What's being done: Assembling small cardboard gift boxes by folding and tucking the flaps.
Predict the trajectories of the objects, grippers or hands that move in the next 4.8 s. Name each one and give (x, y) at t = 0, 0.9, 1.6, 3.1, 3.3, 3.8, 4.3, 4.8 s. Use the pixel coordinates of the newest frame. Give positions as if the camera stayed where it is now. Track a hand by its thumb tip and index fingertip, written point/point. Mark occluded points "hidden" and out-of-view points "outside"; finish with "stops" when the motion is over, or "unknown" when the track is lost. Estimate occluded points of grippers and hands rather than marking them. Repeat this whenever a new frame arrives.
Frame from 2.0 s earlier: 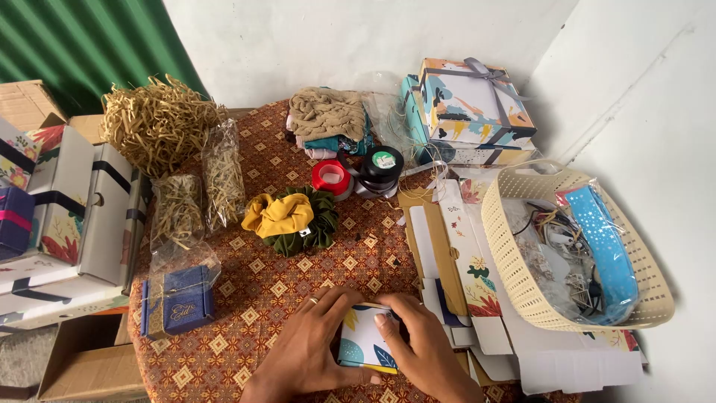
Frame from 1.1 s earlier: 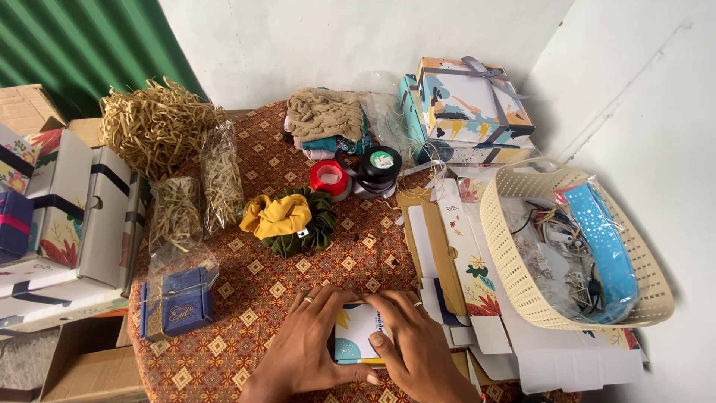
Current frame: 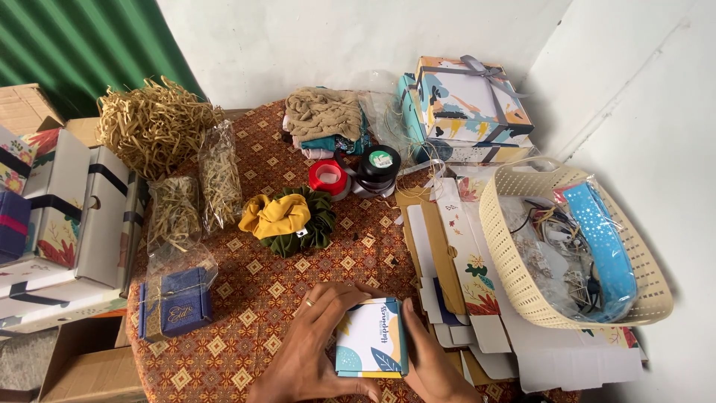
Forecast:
left hand: (381, 397)/(371, 296) (386, 383)/(370, 299) (379, 359)/(355, 292) (372, 365)/(359, 297) (372, 364)/(359, 297) (378, 374)/(363, 298) (381, 383)/(361, 295) (381, 382)/(364, 292)
right hand: (408, 298)/(359, 293) (403, 298)/(365, 299) (369, 319)/(365, 287) (365, 321)/(365, 300) (368, 321)/(365, 296) (368, 318)/(368, 290) (381, 290)/(383, 267) (409, 219)/(413, 210)

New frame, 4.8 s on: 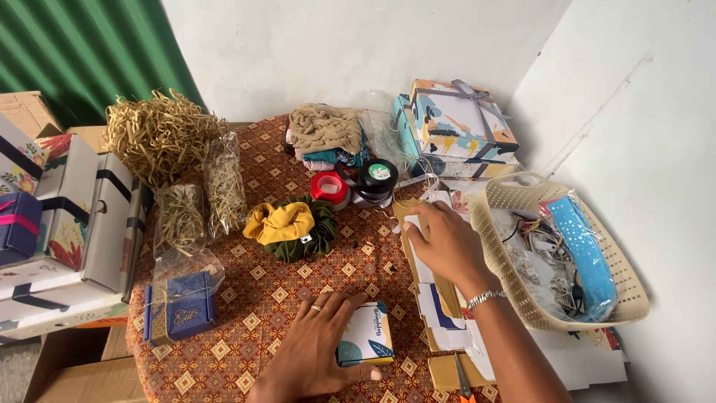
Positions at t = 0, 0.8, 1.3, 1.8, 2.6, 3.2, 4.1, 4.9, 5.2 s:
length of thin jute twine: (413, 190) (412, 190) (413, 188) (415, 184) (423, 164) (375, 216) (366, 241) (376, 230) (367, 246)
left hand: (388, 377)/(367, 294) (379, 364)/(367, 292) (379, 364)/(368, 293) (380, 364)/(368, 294) (380, 368)/(367, 294) (384, 363)/(373, 291) (390, 364)/(372, 288) (388, 356)/(375, 283) (385, 355)/(372, 285)
right hand: (410, 225)/(413, 218) (414, 213)/(421, 201) (427, 199)/(426, 199) (441, 188)/(435, 187) (471, 152)/(462, 149) (405, 229)/(384, 216) (353, 282)/(341, 292) (412, 223)/(394, 225) (368, 253)/(365, 246)

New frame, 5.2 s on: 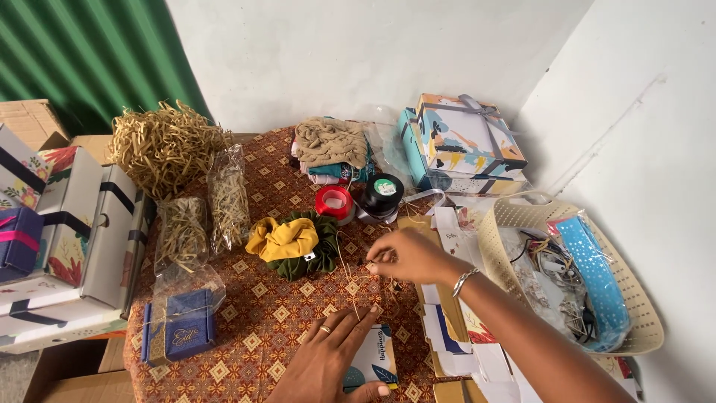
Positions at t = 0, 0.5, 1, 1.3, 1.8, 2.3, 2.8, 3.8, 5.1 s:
length of thin jute twine: (371, 266) (378, 264) (390, 246) (390, 248) (390, 251) (397, 261) (398, 262) (396, 283) (403, 288)
left hand: (390, 385)/(377, 307) (389, 382)/(378, 309) (389, 383)/(377, 310) (389, 383)/(376, 308) (389, 381)/(377, 308) (377, 355)/(374, 314) (362, 352)/(371, 316) (368, 352)/(372, 325) (370, 339)/(368, 331)
right hand: (373, 272)/(369, 265) (375, 255)/(370, 253) (461, 160)/(450, 152) (431, 208)/(424, 186) (428, 220)/(426, 200) (428, 242)/(425, 221) (394, 307)/(370, 305) (394, 317)/(378, 322) (377, 363)/(377, 370)

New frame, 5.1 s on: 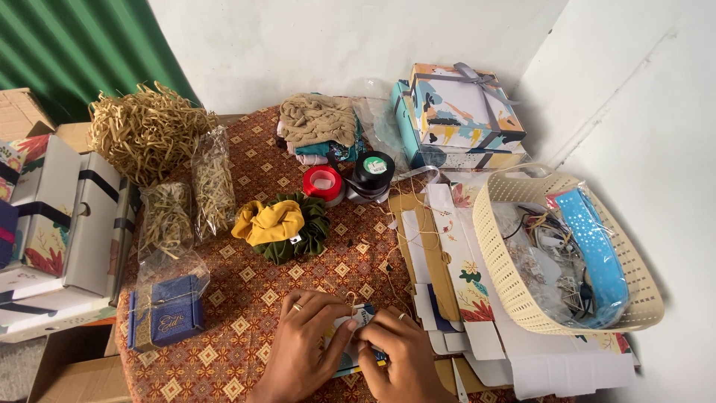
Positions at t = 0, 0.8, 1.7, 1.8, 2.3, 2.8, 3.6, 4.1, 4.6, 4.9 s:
small white patterned gift box: (356, 338) (350, 337) (353, 343) (353, 342) (354, 341) (355, 341) (356, 340) (359, 338) (354, 312) (351, 313)
length of thin jute twine: (389, 269) (388, 269) (406, 295) (407, 295) (406, 295) (407, 297) (400, 279) (403, 280) (401, 280) (401, 286)
left hand: (354, 320)/(353, 312) (355, 323)/(355, 318) (354, 320)/(352, 314) (356, 323)/(354, 317) (354, 319)/(354, 308) (352, 321)/(352, 314) (356, 365)/(356, 365) (357, 367)/(356, 371) (329, 315)/(332, 313) (328, 311)/(328, 303)
right hand: (363, 344)/(363, 350) (363, 363)/(362, 363) (367, 377)/(375, 385) (368, 383)/(377, 389) (363, 384)/(368, 392) (367, 380)/(369, 389) (379, 312)/(366, 308) (383, 314)/(374, 314) (386, 321)/(380, 319) (374, 336)/(370, 339)

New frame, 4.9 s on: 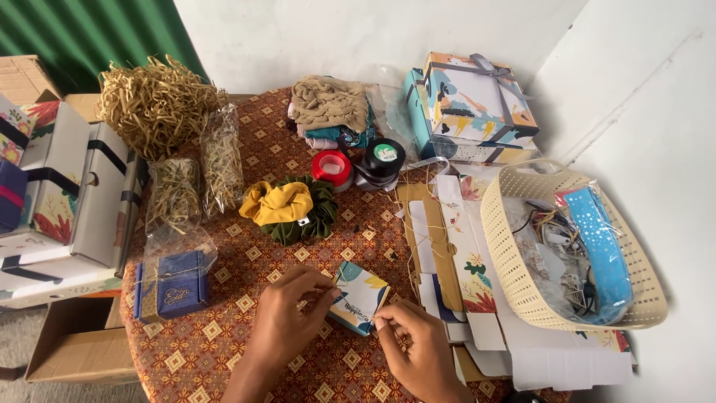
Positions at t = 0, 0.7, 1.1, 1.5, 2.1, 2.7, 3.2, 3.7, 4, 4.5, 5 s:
small white patterned gift box: (357, 298) (359, 298) (358, 298) (358, 300) (355, 299) (359, 292) (356, 291) (356, 295) (359, 311) (361, 365) (361, 384)
left hand: (334, 295)/(334, 287) (345, 292)/(338, 286) (341, 289)/(336, 285) (342, 289)/(337, 286) (341, 290)/(334, 282) (342, 288)/(339, 279) (335, 283)/(334, 281) (328, 286)/(333, 282) (333, 298)/(341, 291) (344, 340)/(363, 319) (358, 368)/(368, 347)
right hand: (379, 322)/(375, 324) (378, 319)/(378, 314) (383, 314)/(378, 321) (383, 320)/(383, 320) (380, 322)/(382, 319) (391, 314)/(392, 315) (396, 314)/(392, 318) (388, 322)/(382, 324) (382, 334)/(377, 318) (384, 338)/(374, 335) (380, 334)/(387, 334)

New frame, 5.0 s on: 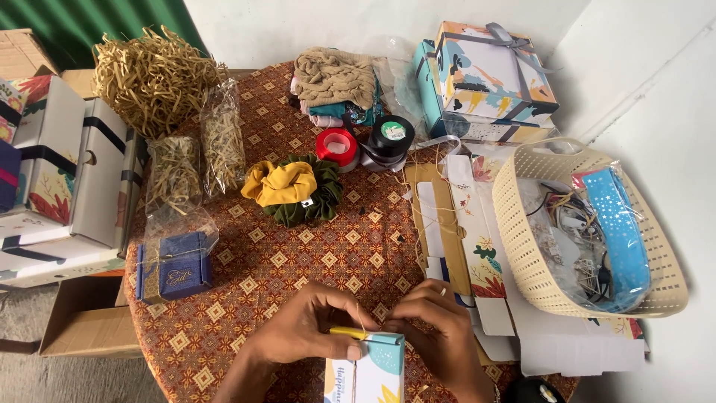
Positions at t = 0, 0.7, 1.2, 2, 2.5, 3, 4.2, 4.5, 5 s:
small white patterned gift box: (365, 371) (371, 370) (376, 348) (374, 327) (374, 329) (372, 329) (366, 333) (366, 335) (368, 342)
length of thin jute twine: (418, 269) (420, 267) (421, 271) (412, 268) (403, 264) (404, 265) (404, 270) (405, 272) (414, 279)
left hand: (361, 354)/(372, 332) (375, 358)/(393, 322) (370, 328)/(372, 313) (375, 304)/(368, 302) (378, 305)/(381, 298) (370, 303)/(373, 298) (357, 310)/(357, 310) (357, 314)/(361, 318) (366, 314)/(362, 316)
right hand: (385, 319)/(392, 319) (389, 323)/(395, 311) (404, 306)/(406, 293) (387, 314)/(387, 312) (382, 318)/(381, 318) (375, 322)/(378, 320) (370, 331)/(373, 332) (369, 331)/(369, 339) (372, 340)/(369, 346)

